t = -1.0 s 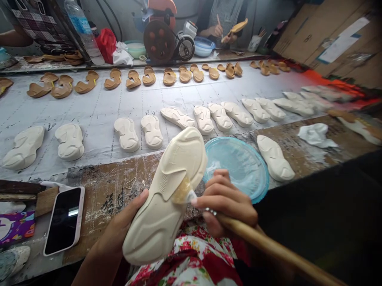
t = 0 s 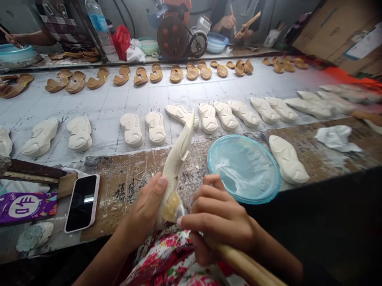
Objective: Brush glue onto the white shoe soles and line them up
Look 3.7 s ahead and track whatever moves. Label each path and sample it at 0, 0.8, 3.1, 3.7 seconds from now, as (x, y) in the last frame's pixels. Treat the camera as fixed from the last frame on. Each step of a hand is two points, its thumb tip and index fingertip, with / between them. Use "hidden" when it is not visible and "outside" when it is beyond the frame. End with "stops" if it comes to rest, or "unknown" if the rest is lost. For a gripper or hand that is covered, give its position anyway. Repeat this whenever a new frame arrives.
wooden-handled glue brush: (230, 256) (255, 169) (303, 224) (350, 181)
white shoe sole: (175, 168) (169, 186) hidden (210, 172)
left hand: (167, 177)/(174, 192) (156, 169)/(176, 164) unknown
right hand: (187, 227)/(181, 227) (237, 172)/(240, 178) (256, 207)/(248, 211) (296, 177)/(280, 179)

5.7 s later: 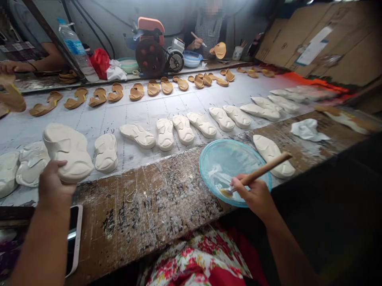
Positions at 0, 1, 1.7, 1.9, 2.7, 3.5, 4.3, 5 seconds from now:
wooden-handled glue brush: (258, 173) (293, 229) (257, 242) (288, 190) (298, 203) (285, 236) (289, 148) (353, 174)
white shoe sole: (67, 152) (193, 204) (199, 188) (189, 182) (228, 173) (217, 165) (205, 182) (258, 175)
left hand: (70, 158)/(67, 150) (183, 231)/(186, 205) (177, 195)/(196, 195) (172, 184)/(189, 179) (204, 180)/(220, 187) (207, 175)/(202, 170) (189, 173)/(202, 169) (236, 179)/(232, 178)
right hand: (231, 177)/(231, 187) (240, 196)/(229, 195) (220, 228)/(208, 224) (241, 187)/(236, 194) (245, 203)/(237, 204) (253, 226)/(246, 225) (267, 153)/(267, 164) (298, 162)/(289, 162)

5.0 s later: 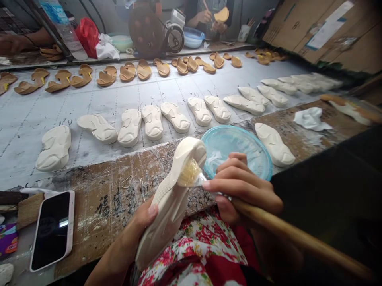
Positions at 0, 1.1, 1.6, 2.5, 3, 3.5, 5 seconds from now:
wooden-handled glue brush: (272, 222) (196, 254) (281, 218) (267, 219) (262, 196) (299, 168) (351, 162)
white shoe sole: (170, 202) hidden (164, 187) (164, 171) (96, 150) hidden hidden
white shoe sole: (130, 127) (130, 127) (130, 127) (130, 127) (130, 127) (131, 126) (223, 178)
right hand: (219, 190)/(209, 189) (183, 240)/(177, 238) (230, 217)/(215, 220) (219, 215)/(207, 216) (214, 190)/(211, 192) (255, 163)/(247, 163) (286, 151)/(284, 152)

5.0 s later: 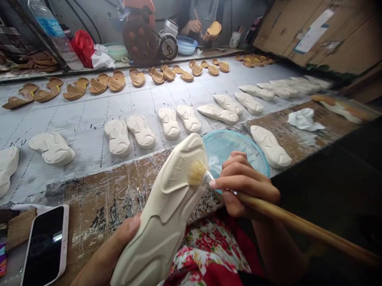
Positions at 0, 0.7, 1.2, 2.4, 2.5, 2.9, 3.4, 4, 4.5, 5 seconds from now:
wooden-handled glue brush: (281, 216) (265, 159) (278, 209) (300, 206) (302, 202) (258, 239) (293, 148) (336, 170) (336, 185) (275, 208)
white shoe sole: (162, 214) (166, 180) (187, 181) (205, 177) (206, 175) (194, 166) (148, 148) (225, 179) (243, 161) (230, 160)
left hand: (139, 210)/(164, 210) (152, 179)/(173, 174) (173, 185)/(189, 187) (189, 178)/(208, 183) (191, 178)/(209, 185) (184, 172)/(185, 165) (164, 169)/(174, 156) (214, 176)/(215, 173) (235, 171)/(231, 161) (207, 155)/(216, 160)
right hand: (220, 188)/(212, 191) (235, 165)/(234, 176) (215, 203)/(205, 203) (244, 200)/(233, 200) (242, 198)/(233, 199) (231, 232)/(229, 228) (258, 154)/(259, 162) (277, 158)/(273, 155) (289, 177)/(274, 182) (273, 214)/(257, 213)

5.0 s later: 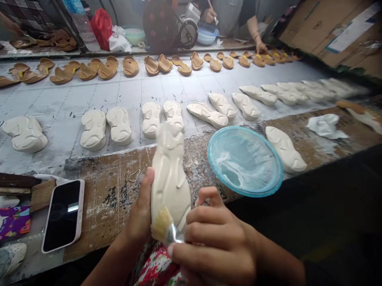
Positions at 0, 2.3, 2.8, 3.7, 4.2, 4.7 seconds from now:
wooden-handled glue brush: (191, 254) hidden hidden (307, 155) (352, 182) (352, 191)
white shoe sole: (170, 179) hidden (67, 136) stops
white shoe sole: (94, 129) (94, 129) (128, 141) (202, 168) (226, 180) (239, 184)

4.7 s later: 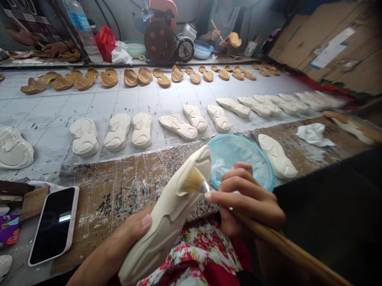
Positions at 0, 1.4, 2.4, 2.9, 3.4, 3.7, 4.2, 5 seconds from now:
wooden-handled glue brush: (263, 233) (218, 255) (319, 179) (304, 207) (282, 223) (243, 229) (308, 199) (287, 221)
white shoe sole: (167, 214) (177, 178) (184, 191) (180, 183) (177, 175) (175, 171) (184, 183) (181, 170)
left hand: (156, 207)/(171, 204) (172, 182)/(174, 174) (182, 175)/(198, 181) unknown
right hand: (223, 196)/(211, 200) (203, 247)/(198, 246) (262, 171)/(254, 173) (260, 190)/(249, 187) (257, 219)/(237, 214) (231, 218)/(223, 219) (264, 198)/(258, 201) (255, 207)/(245, 209)

